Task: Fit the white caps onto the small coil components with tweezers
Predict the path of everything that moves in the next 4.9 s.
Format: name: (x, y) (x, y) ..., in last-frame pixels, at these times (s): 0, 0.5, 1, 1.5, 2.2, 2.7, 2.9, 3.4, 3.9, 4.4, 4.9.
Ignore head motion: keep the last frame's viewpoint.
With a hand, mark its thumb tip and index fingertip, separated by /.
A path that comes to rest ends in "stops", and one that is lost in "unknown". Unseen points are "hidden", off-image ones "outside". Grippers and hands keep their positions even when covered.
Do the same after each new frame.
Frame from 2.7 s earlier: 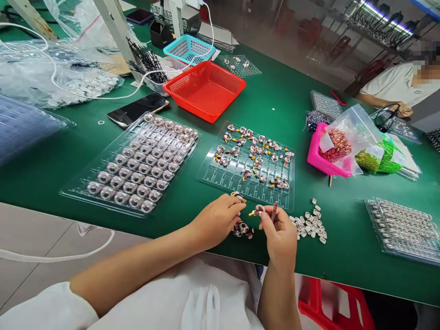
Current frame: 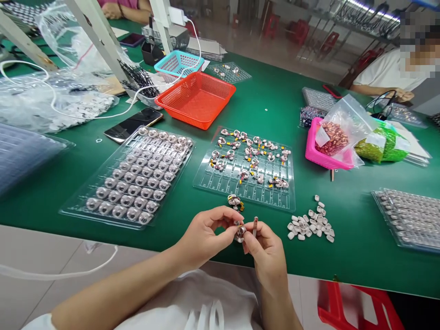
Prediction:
small white coil component with yellow tab: (241, 232) (243, 231) (240, 229) (240, 230) (242, 231) (241, 230) (241, 231) (240, 232) (234, 250) (236, 245) (240, 233)
metal tweezers: (255, 228) (260, 230) (258, 244) (256, 240) (258, 229) (258, 243) (258, 243) (255, 250) (258, 258) (260, 254) (260, 247)
left hand: (239, 228)/(241, 223) (242, 230)/(246, 225) (240, 231)/(246, 225) (239, 234)/(245, 231) (240, 232)/(242, 229) (239, 231)/(243, 228) (238, 231)/(243, 228) (238, 234)/(244, 232) (236, 261)/(237, 243) (239, 255)/(242, 240) (236, 237)/(235, 236)
right hand: (245, 230)/(240, 231) (249, 229)/(245, 231) (246, 233)/(241, 231) (243, 236)/(239, 234) (245, 233)/(244, 229) (245, 236)/(242, 231) (246, 237)/(242, 232) (245, 240)/(237, 232) (239, 252)/(231, 253) (241, 247)/(233, 249) (250, 236)/(243, 228)

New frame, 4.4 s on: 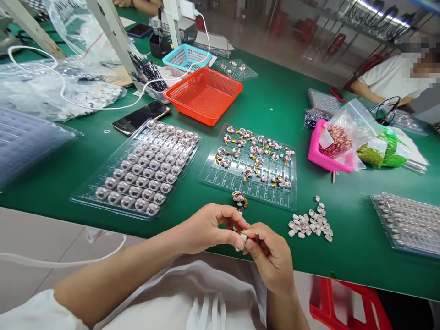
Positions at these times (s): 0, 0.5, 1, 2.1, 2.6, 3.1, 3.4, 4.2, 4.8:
small white coil component with yellow tab: (243, 239) (246, 228) (250, 238) (245, 221) (245, 215) (244, 215) (246, 218) (244, 218) (246, 225)
metal tweezers: (265, 248) (265, 242) (276, 248) hidden (278, 238) (269, 228) (264, 222) (255, 232) (262, 228)
left hand: (246, 248)/(248, 234) (242, 231)/(241, 230) (245, 240)/(245, 236) (248, 231)/(248, 221) (254, 214)/(246, 209) (253, 214)/(247, 210) (255, 218)/(249, 215) (252, 219)/(246, 216) (248, 222)/(253, 219)
right hand: (247, 241)/(240, 242) (255, 231)/(249, 223) (259, 237)/(253, 233) unknown

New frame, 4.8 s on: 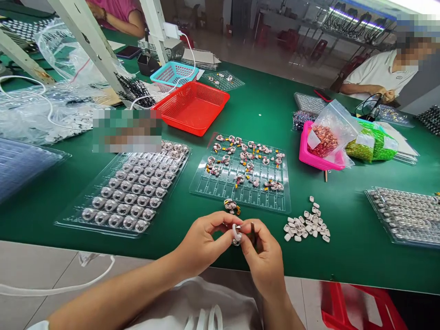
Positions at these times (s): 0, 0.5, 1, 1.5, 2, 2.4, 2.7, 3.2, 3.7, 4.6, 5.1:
metal tweezers: (253, 236) (258, 232) (260, 241) (259, 236) (256, 238) (254, 247) (256, 244) (249, 246) (251, 249) (253, 236) (248, 228)
right hand: (242, 234)/(240, 236) (245, 235)/(246, 236) (247, 238)/(246, 241) (248, 237)/(247, 239) (246, 238)/(244, 240) (244, 243)/(239, 243) (243, 240)/(240, 243) (239, 241)/(236, 243) (238, 243)/(232, 242) (241, 234)/(238, 237) (239, 230)/(238, 234)

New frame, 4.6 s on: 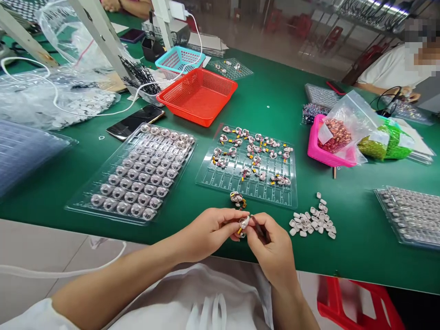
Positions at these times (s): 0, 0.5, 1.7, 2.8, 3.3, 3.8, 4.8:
metal tweezers: (260, 229) (256, 221) (257, 227) (253, 219) (256, 225) (258, 240) (255, 231)
left hand: (244, 226)/(253, 221) (239, 227)/(244, 224) (238, 227)/(243, 224) (234, 228)/(240, 226) (235, 226)/(241, 224) (241, 223)/(242, 218) (241, 232)/(243, 224)

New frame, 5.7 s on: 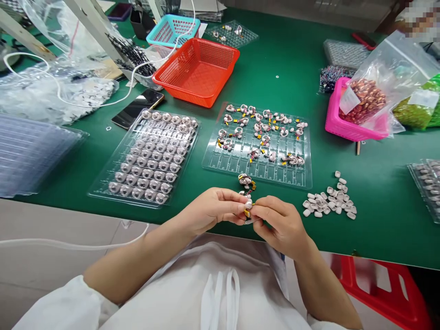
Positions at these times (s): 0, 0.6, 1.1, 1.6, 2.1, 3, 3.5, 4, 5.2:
metal tweezers: (268, 224) (296, 208) (309, 229) (292, 230) (291, 226) (293, 227) (293, 230) (294, 229) (287, 220)
right hand: (257, 215)/(246, 217) (289, 211)/(276, 202) (300, 225)/(292, 216) (284, 231)/(285, 221) (281, 223)/(280, 216) (285, 224)/(285, 217) (281, 226)/(281, 219) (281, 225)/(283, 217) (279, 219)/(278, 212)

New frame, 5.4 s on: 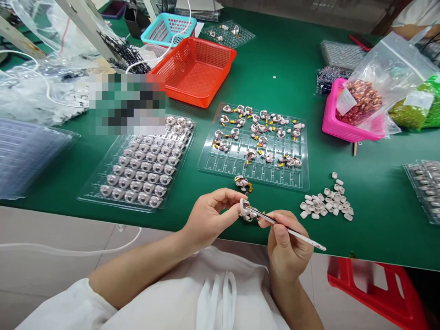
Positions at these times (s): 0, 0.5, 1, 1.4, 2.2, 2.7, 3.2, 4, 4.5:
metal tweezers: (285, 227) (285, 228) (281, 230) (281, 221) (288, 241) (283, 243) (269, 239) (279, 231) (280, 237)
right hand: (276, 224)/(277, 218) (276, 225)/(277, 218) (270, 226)/(275, 220) (272, 219)/(273, 212) (273, 234)/(280, 228) (268, 233)/(273, 228) (258, 239)/(266, 233) (269, 228)/(272, 220) (269, 233)/(275, 226)

